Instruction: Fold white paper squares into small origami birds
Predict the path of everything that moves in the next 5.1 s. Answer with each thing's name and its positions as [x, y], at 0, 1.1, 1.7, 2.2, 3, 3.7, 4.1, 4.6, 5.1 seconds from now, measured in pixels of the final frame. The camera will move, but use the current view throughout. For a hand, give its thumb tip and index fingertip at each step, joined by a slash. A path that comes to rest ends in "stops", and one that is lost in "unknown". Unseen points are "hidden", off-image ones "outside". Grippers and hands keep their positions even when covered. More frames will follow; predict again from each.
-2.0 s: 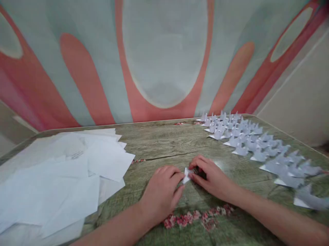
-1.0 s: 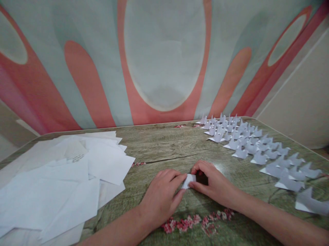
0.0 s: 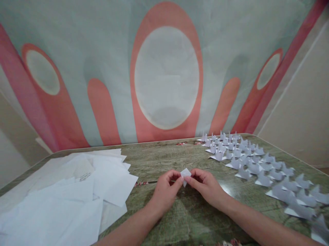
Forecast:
small folded white paper: [186, 176] [188, 185] [186, 183] [184, 182] [184, 179] [184, 176] stops
left hand: [185, 177]/[185, 179] [186, 183]/[188, 185] [183, 179]/[184, 182] [181, 176]/[181, 179] [184, 181]/[184, 179] [181, 177]/[184, 171] [184, 177]/[185, 170] [186, 182]/[184, 168] [187, 184]/[184, 167]
right hand: [187, 178]/[189, 183] [187, 189]/[186, 187] [189, 189]/[186, 182] [188, 183]/[189, 181] [189, 177]/[192, 182] [191, 179]/[187, 175] stops

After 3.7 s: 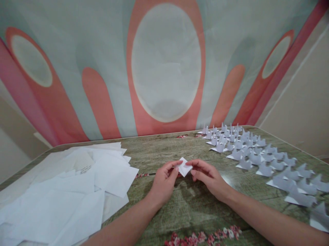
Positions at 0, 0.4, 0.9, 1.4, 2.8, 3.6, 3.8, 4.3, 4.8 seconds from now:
small folded white paper: [184, 167] [185, 167] [186, 166] [186, 167] [186, 168] [189, 173] [191, 174] stops
left hand: [181, 169]/[184, 163] [184, 169]/[185, 162] [186, 173]/[184, 159] [187, 175]/[184, 159] [187, 177]/[184, 159] [189, 181]/[188, 163] [191, 183]/[189, 166] [190, 183]/[189, 167] [185, 180]/[188, 169]
right hand: [191, 171]/[187, 167] [191, 171]/[188, 166] [192, 170]/[189, 165] [192, 170]/[189, 165] [189, 172]/[190, 166] [188, 174]/[188, 171] [190, 176]/[187, 174] stops

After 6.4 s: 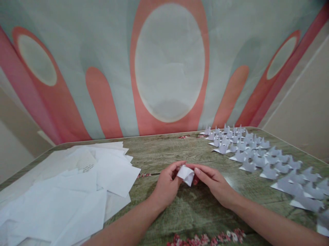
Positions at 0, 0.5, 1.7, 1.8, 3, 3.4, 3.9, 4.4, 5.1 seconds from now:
left hand: [186, 174]/[187, 164] [190, 176]/[189, 166] [190, 177]/[192, 167] [189, 177]/[192, 167] [193, 184]/[193, 163] [192, 179]/[196, 165] [194, 182]/[195, 166] [187, 179]/[195, 165] [186, 173]/[191, 163]
right hand: [195, 170]/[186, 168] [192, 174]/[185, 170] [193, 177]/[187, 172] [192, 177]/[187, 172] [192, 177]/[188, 170] [193, 176]/[189, 171] [194, 176]/[188, 172] [193, 176]/[186, 173] [195, 171]/[189, 165]

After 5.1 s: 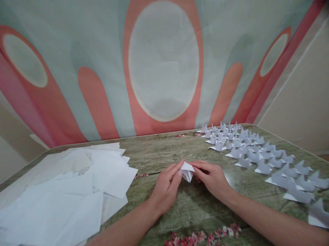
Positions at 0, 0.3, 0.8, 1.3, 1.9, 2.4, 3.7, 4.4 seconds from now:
small folded white paper: [187, 172] [186, 173] [186, 173] [185, 179] [186, 183] [187, 184] [186, 183] [182, 182]
left hand: [182, 172]/[187, 161] [180, 169]/[187, 164] [181, 168]/[186, 162] [181, 181]/[190, 171] [184, 183]/[189, 178] [184, 185]/[188, 181] [193, 202]/[188, 185] [180, 183]/[184, 178]
right hand: [192, 169]/[185, 164] [191, 170]/[185, 166] [191, 169]/[185, 166] [191, 175]/[186, 175] [189, 178]/[187, 179] [193, 182]/[186, 180] [190, 183]/[188, 183] [190, 185]/[184, 182]

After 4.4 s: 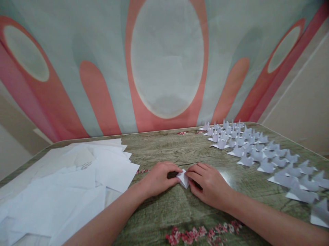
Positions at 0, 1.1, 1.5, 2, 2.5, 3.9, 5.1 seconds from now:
left hand: [181, 180]/[186, 175] [180, 174]/[186, 171] [180, 175]/[186, 173] [181, 175]/[185, 174] [181, 176]/[187, 174] [187, 176]/[185, 172] [186, 177]/[184, 173]
right hand: [191, 181]/[185, 178] [190, 174]/[184, 174] [190, 174]/[185, 174] [188, 175]/[183, 175] [189, 175]/[184, 174] [188, 173]/[184, 174] [189, 171]/[186, 173]

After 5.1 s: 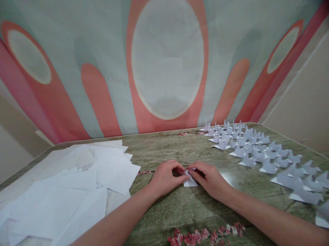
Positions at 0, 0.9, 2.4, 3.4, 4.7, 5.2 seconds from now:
right hand: [191, 172]/[187, 174] [192, 173]/[186, 170] [191, 179]/[192, 184] [192, 174]/[188, 178] stops

